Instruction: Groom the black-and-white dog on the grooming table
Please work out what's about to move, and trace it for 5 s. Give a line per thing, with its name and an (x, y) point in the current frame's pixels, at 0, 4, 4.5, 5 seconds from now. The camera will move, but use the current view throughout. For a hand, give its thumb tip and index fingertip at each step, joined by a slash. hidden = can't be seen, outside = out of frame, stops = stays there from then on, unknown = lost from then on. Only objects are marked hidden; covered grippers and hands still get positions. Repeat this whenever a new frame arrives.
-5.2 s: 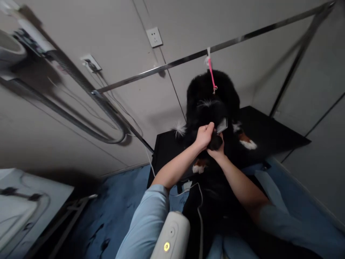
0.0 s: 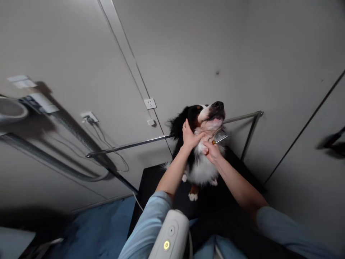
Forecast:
slicker brush with orange handle: (219, 140) (235, 163) (232, 175) (239, 172)
black-and-white dog: (198, 147) (205, 144) (202, 153) (199, 159)
left hand: (203, 133)/(187, 119) (221, 142)/(221, 145) unknown
right hand: (202, 141)/(207, 141) (232, 165)/(228, 175) (223, 172)/(227, 172) (232, 173)/(233, 173)

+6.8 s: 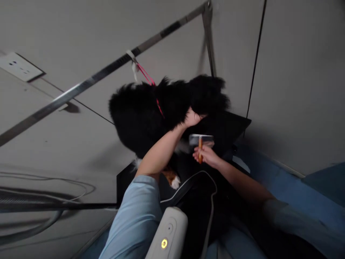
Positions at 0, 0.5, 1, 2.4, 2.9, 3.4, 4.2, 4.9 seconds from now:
slicker brush with orange handle: (201, 142) (199, 105) (175, 107) (188, 97) (205, 108) (208, 129) (210, 116) (212, 103)
black-and-white dog: (162, 119) (157, 104) (151, 81) hidden (152, 101) (147, 116) (147, 135) (151, 131)
right hand: (195, 156)/(196, 158) (198, 119)/(197, 123) (173, 91)/(179, 106) (191, 99)/(198, 106) (200, 111)/(206, 117) (184, 137)/(188, 136) unknown

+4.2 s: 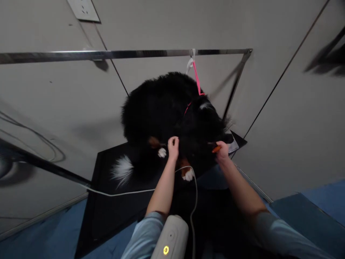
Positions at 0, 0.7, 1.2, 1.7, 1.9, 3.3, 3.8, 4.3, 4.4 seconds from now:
slicker brush with orange handle: (231, 121) (234, 113) (213, 128) (233, 136) (214, 136) (207, 143) (211, 153) (208, 126) (216, 137)
black-and-white dog: (170, 119) (172, 118) (169, 114) (169, 115) (167, 116) hidden (167, 115) (169, 112) (171, 112)
left hand: (181, 136)/(179, 138) (203, 127)/(200, 126) (197, 128)/(196, 132) (196, 128)/(191, 135) (198, 129)/(192, 136) unknown

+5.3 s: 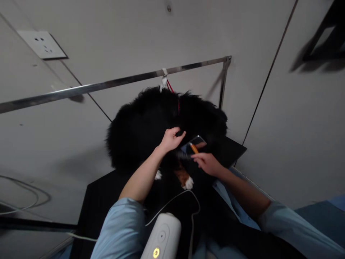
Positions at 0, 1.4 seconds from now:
black-and-white dog: (162, 133) (168, 129)
right hand: (199, 159)/(192, 157) (205, 172)/(202, 176)

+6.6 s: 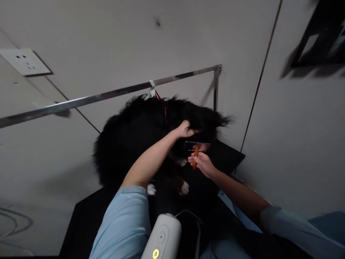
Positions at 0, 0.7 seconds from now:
slicker brush with orange handle: (196, 149) (185, 167)
right hand: (190, 162)/(191, 161) (182, 164)/(185, 165)

